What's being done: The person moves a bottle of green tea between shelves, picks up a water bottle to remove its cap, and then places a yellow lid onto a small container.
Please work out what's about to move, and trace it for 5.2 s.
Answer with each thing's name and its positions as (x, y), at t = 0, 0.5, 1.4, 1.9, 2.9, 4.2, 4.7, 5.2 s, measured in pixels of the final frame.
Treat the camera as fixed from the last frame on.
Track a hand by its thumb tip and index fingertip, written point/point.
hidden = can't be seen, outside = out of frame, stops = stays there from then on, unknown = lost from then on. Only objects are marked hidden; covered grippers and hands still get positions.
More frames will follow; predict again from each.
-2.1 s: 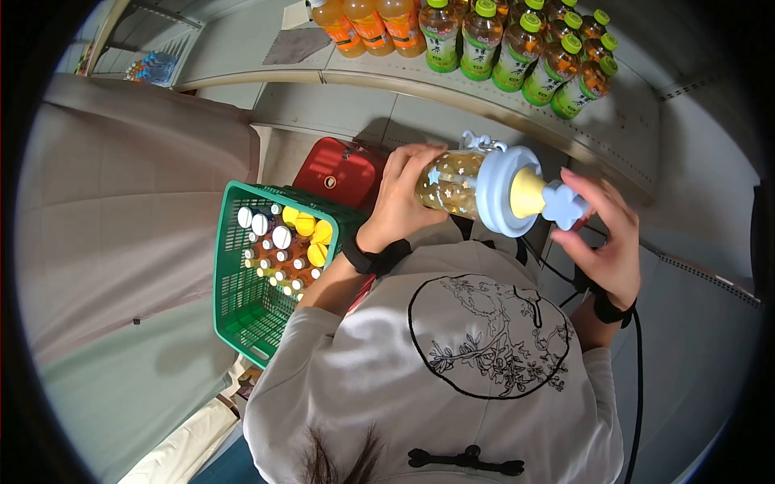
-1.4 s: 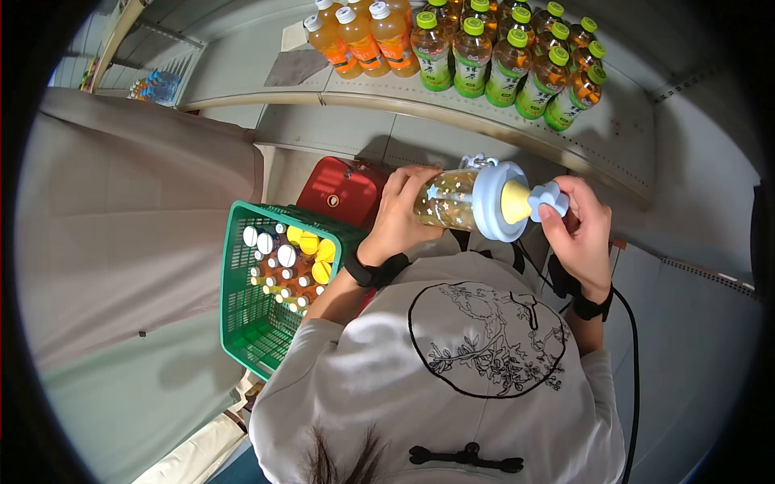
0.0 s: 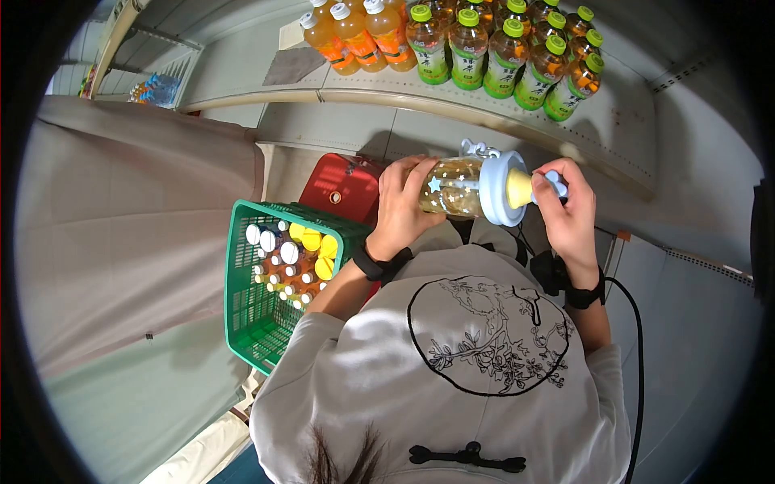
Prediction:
clear star-patterned water bottle with blue lid: (487, 188) (450, 167) hidden hidden hidden hidden hidden hidden
left hand: (439, 212)/(436, 161) (430, 202)/(406, 158) unknown
right hand: (540, 179)/(542, 180) (542, 173)/(539, 147) (540, 137)/(532, 137) (537, 140)/(532, 141) (479, 103)/(482, 108) (462, 191)/(474, 168) (570, 309)/(583, 293) (611, 382)/(619, 371)

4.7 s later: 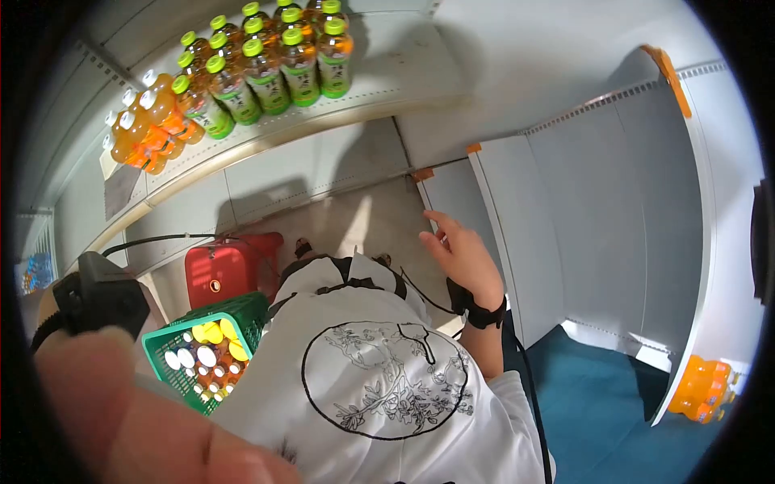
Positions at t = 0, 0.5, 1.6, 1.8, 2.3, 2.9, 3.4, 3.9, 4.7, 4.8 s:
left hand: (337, 437)/(382, 444) (549, 208)/(583, 199) (538, 231)/(540, 225) (517, 202)/(521, 198) (433, 135)/(434, 128) (395, 121)/(388, 107) (423, 135)/(415, 120) (413, 204)/(398, 187) (299, 366)/(281, 361) (272, 374)/(256, 369)
right hand: (428, 237)/(433, 216) (536, 267)/(538, 253) (566, 342)/(564, 337) (582, 319)/(577, 313) (579, 218)/(569, 215) (560, 181)/(552, 179) (567, 203)/(558, 201) (556, 204)/(546, 200) (426, 240)/(418, 232) (403, 258)/(397, 248)

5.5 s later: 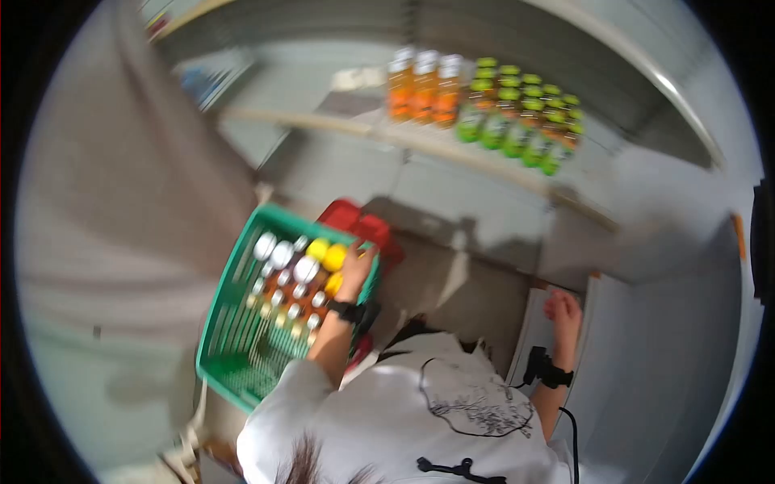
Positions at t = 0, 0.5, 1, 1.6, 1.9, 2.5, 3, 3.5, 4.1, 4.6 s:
left hand: (373, 249)/(361, 240) (458, 253)/(449, 242) (557, 319)/(554, 308) (585, 373)/(583, 362) (562, 351)/(558, 339) (540, 321)/(535, 309) (520, 307)/(514, 296) (430, 265)/(427, 259) (364, 297)/(362, 294) (366, 308)/(361, 307)
right hand: (559, 294)/(553, 292) (598, 361)/(592, 358) (627, 440)/(624, 433) (601, 478)/(599, 473) (619, 447)/(615, 442) (625, 411)/(619, 406) (613, 389)/(606, 386) (582, 305)/(575, 303) (503, 232)/(497, 236) (456, 200)/(452, 207)

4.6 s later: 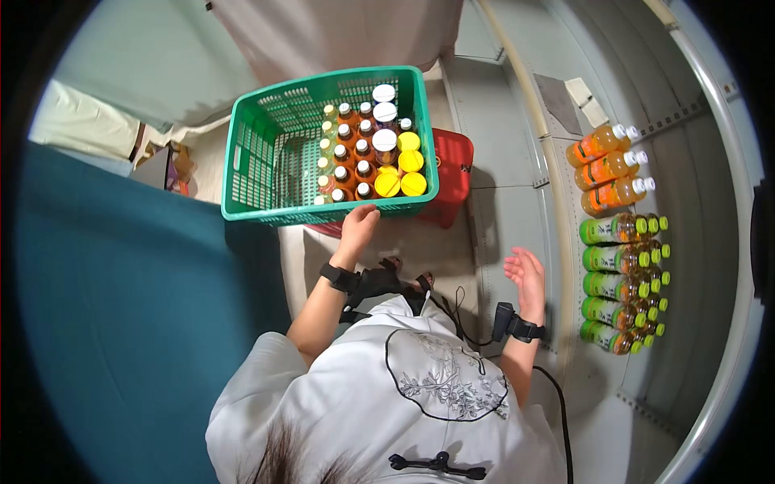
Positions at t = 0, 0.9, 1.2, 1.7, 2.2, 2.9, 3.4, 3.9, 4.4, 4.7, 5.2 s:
drink bottle with wide yellow lid: (387, 185) (386, 184) (390, 189) (390, 190) (390, 192) (380, 152) (410, 169) (491, 253) (555, 363) (568, 382) (591, 377)
left hand: (376, 212)/(375, 208) (372, 164)/(375, 174) (377, 175)/(378, 182) (378, 171)/(379, 180) (383, 174)/(384, 172) (356, 136)/(367, 137) (389, 147)/(399, 148) (494, 237)/(496, 237) (569, 362)/(563, 363) (582, 383)/(575, 382) (607, 379)/(599, 377)
right hand: (522, 250)/(513, 250) (400, 156)/(398, 164) (390, 169)/(392, 176) (384, 167)/(389, 175) (386, 173)/(387, 179) (378, 132)/(382, 135) (412, 153)/(418, 153) (512, 255)/(510, 250) (574, 384)/(568, 374) (587, 403)/(582, 394) (610, 389)/(603, 383)

